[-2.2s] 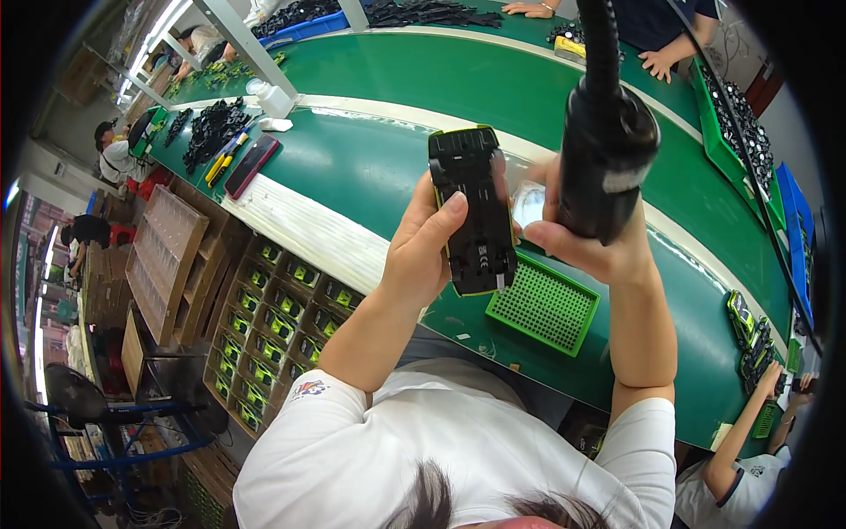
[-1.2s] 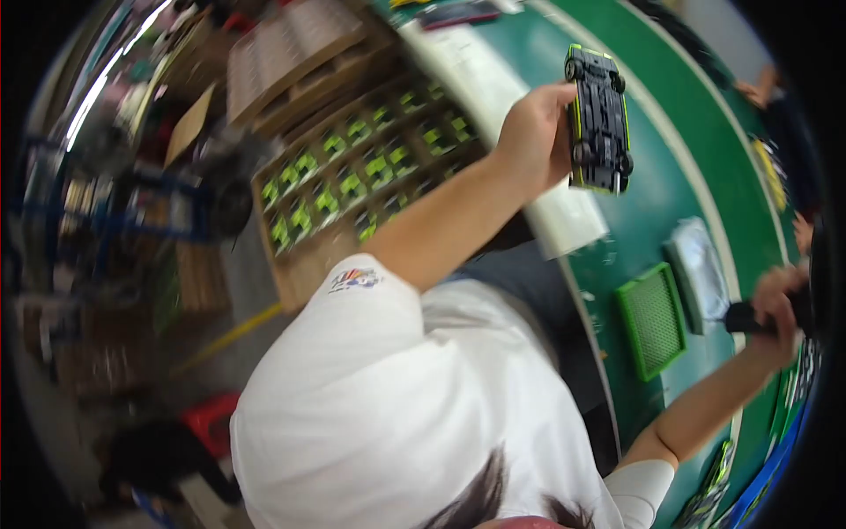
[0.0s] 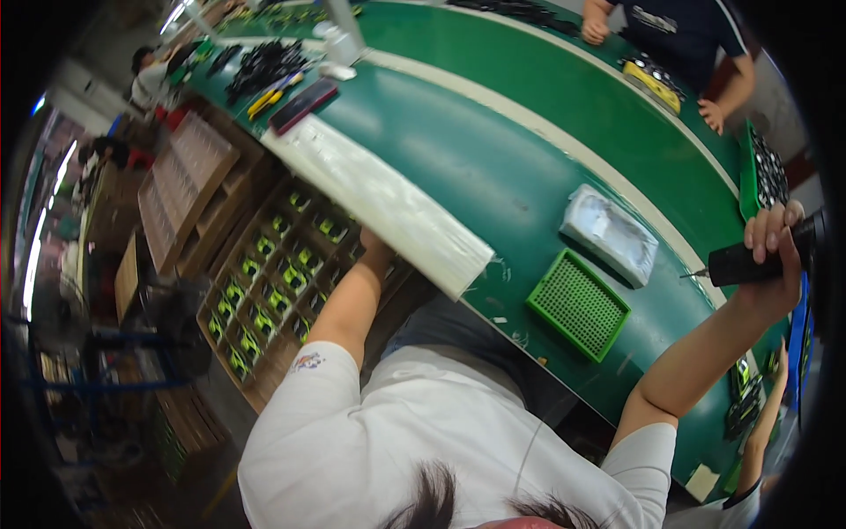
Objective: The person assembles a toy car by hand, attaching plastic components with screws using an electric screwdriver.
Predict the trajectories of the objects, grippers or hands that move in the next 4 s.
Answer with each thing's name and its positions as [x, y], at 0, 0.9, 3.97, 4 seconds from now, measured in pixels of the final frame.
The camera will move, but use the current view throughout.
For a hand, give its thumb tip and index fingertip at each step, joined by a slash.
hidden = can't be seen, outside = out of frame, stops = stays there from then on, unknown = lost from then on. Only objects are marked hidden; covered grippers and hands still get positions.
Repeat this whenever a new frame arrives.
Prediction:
black electric screwdriver: [764, 257] [771, 290] hidden hidden
left hand: [392, 209]/[381, 199] [100, 453]/[210, 427] [688, 250]/[687, 239] [690, 252]/[694, 240]
right hand: [781, 235]/[781, 216] [804, 272]/[803, 258] unknown

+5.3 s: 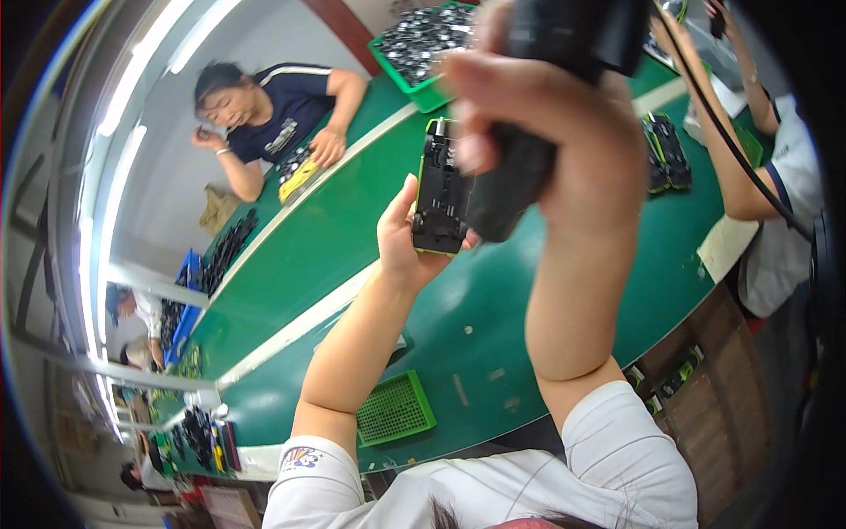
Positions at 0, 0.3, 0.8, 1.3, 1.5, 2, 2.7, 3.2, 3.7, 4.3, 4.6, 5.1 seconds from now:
lime green and black toy car: [444, 185] [268, 295] [195, 369] [203, 355] [176, 372] [160, 391] [263, 338] [225, 322] [201, 338] [265, 335] [263, 337] [259, 316]
black electric screwdriver: [545, 99] [463, 82] [307, 227] [309, 220] [313, 260] [308, 286] [316, 214] [321, 204] [307, 238] [304, 237] [302, 246] [317, 231]
left hand: [404, 174]/[454, 164] [308, 233]/[389, 208] [255, 295]/[300, 262] [253, 293]/[294, 267] [241, 294]/[255, 264] [229, 299]/[231, 270] [266, 291]/[315, 288] [235, 301]/[246, 274] [228, 310]/[233, 287] [287, 296]/[293, 256] [290, 294]/[292, 251] [324, 281]/[304, 255]
right hand: [457, 57]/[475, 60] [377, 120]/[433, 107] [297, 299]/[314, 260] [288, 279]/[294, 234] [314, 321]/[312, 297] [320, 348]/[295, 319] [297, 257]/[315, 225] [297, 243]/[318, 211] [288, 275]/[307, 249] [278, 268]/[307, 244] [292, 293]/[305, 260] [297, 277]/[313, 242]

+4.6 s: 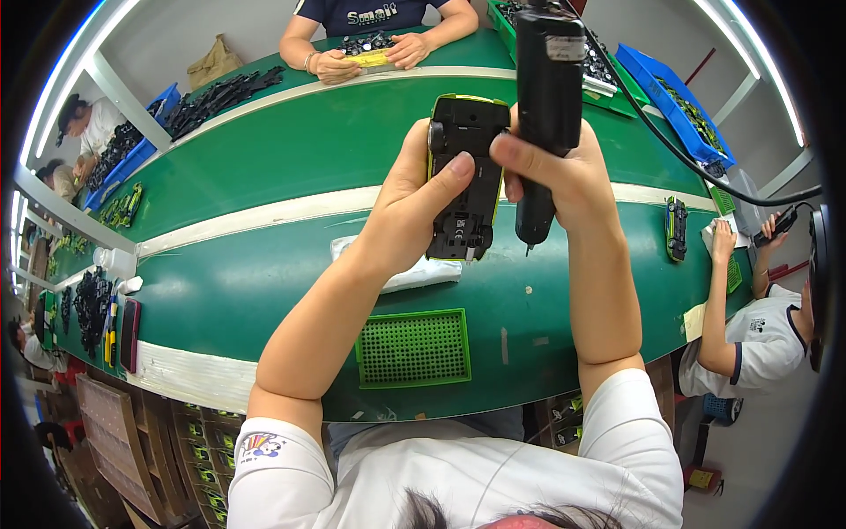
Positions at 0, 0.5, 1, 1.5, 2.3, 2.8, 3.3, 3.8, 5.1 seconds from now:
lime green and black toy car: [467, 179] [457, 148] [454, 152] [459, 146] [466, 143] [461, 143] [433, 155] [427, 165] [458, 196]
black electric screwdriver: [545, 122] [536, 119] [510, 133] [521, 125] [528, 129] [530, 127] [570, 121] [567, 125] [541, 126]
left hand: [459, 153]/[460, 113] [473, 166]/[446, 127] [454, 173]/[439, 127] [461, 169]/[447, 122] [460, 168]/[451, 108] [454, 166]/[439, 107] [453, 141]/[455, 128] [443, 147]/[457, 147] [480, 185]/[491, 182]
right hand: [487, 153]/[503, 133] [469, 142]/[495, 122] [443, 165]/[468, 137] [445, 163]/[466, 135] [453, 159]/[475, 128] [450, 162]/[475, 128] [487, 147]/[508, 121] [493, 178]/[511, 141] [478, 154]/[495, 133]

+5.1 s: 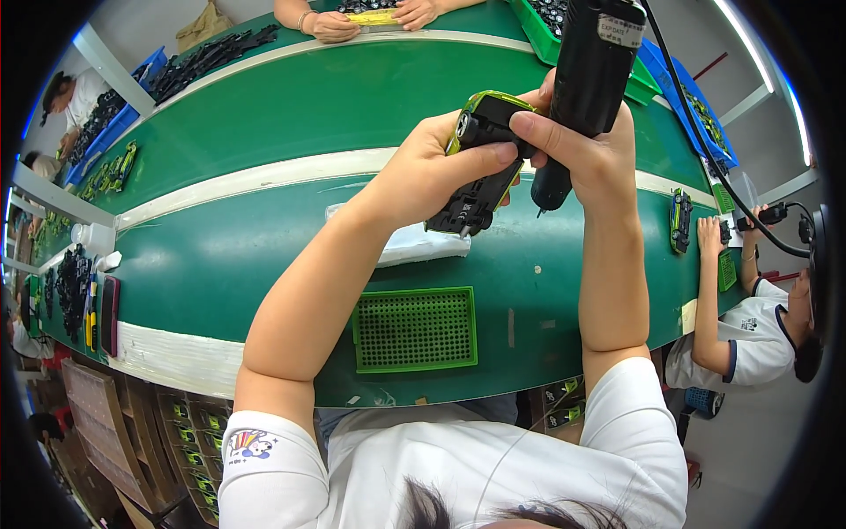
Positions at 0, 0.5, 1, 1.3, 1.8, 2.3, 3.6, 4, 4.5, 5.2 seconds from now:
lime green and black toy car: [481, 164] [453, 129] [450, 129] [452, 129] [415, 99] [405, 97] [413, 99] [404, 78] [407, 108] [378, 230]
black electric screwdriver: [584, 99] [623, 98] [600, 105] [602, 105] [601, 104] [598, 112] [611, 103] [502, 71] [562, 90] [617, 103]
left hand: [508, 154]/[515, 152] [465, 114]/[486, 100] [440, 122]/[479, 97] [442, 121]/[482, 94] [408, 78]/[440, 66] [391, 79]/[427, 53] [410, 76]/[437, 66] [357, 47]/[399, 39] [400, 137]/[368, 72] [363, 267]/[343, 211]
right hand: [512, 120]/[530, 99] [537, 119]/[554, 101] [513, 149]/[530, 122] [515, 154]/[535, 127] [508, 155]/[516, 121] [509, 176]/[524, 141] [543, 113]/[547, 93] [445, 144]/[477, 96] [501, 116]/[514, 72] [614, 103]/[580, 21]

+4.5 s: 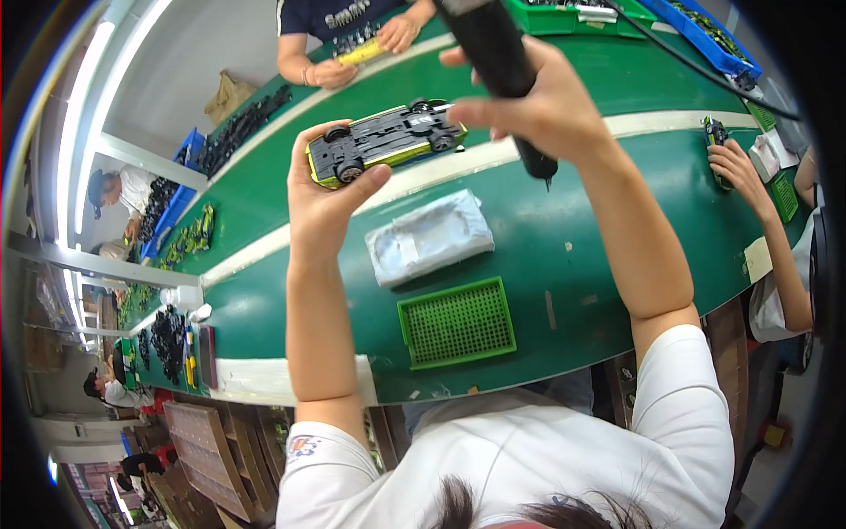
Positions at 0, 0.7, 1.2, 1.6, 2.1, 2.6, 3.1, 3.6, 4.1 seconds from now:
lime green and black toy car: [386, 140] [419, 242] [423, 229] [419, 242] [412, 245] stops
black electric screwdriver: [500, 69] [540, 57] [539, 84] [315, 191] [312, 211] [301, 226] stops
left hand: [386, 167]/[346, 122] [413, 277]/[386, 233] [412, 266]/[386, 218] [414, 278]/[391, 231] [416, 280]/[386, 228] stops
right hand: [448, 121]/[454, 72] [522, 63]/outside [617, 20]/[467, 27] [323, 149]/[254, 162] [299, 235]/[264, 187] [272, 267]/[254, 206] [281, 244]/[252, 204] [275, 253]/[252, 195] [295, 267]/[260, 209]

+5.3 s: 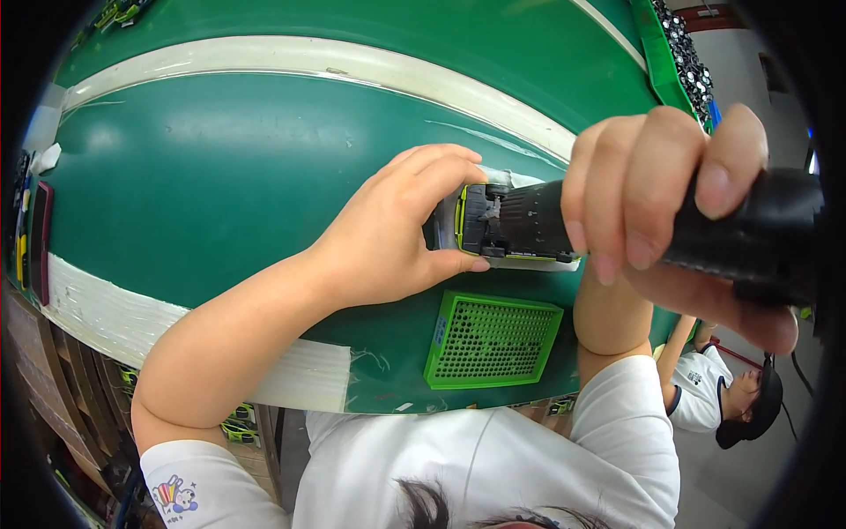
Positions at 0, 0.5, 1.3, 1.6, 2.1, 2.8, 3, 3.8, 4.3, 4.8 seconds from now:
lime green and black toy car: [516, 229] [512, 226] [514, 221] [514, 221] [514, 221] [514, 221] [514, 221] [515, 219] [513, 220] [505, 213]
black electric screwdriver: [668, 222] [667, 254] [690, 239] [666, 285] [719, 299] [693, 251] [704, 257] [718, 251] [724, 258] [732, 270]
left hand: [467, 259]/[484, 180] [469, 254]/[479, 180] [468, 255]/[487, 177] [474, 253]/[473, 235] [398, 171]/[390, 166] [495, 307]/[515, 293] [523, 257]/[565, 190] [499, 252]/[525, 183] [497, 248]/[523, 180] [494, 245]/[515, 177]
right hand: [757, 364]/[704, 108] [725, 483]/[752, 189] [776, 412]/[773, 176] [742, 448]/[774, 280] [761, 422]/[796, 319] [742, 348]/[747, 255] [750, 353]/[757, 238] [755, 352]/[743, 218] [747, 359]/[733, 217] [769, 363]/[757, 226]

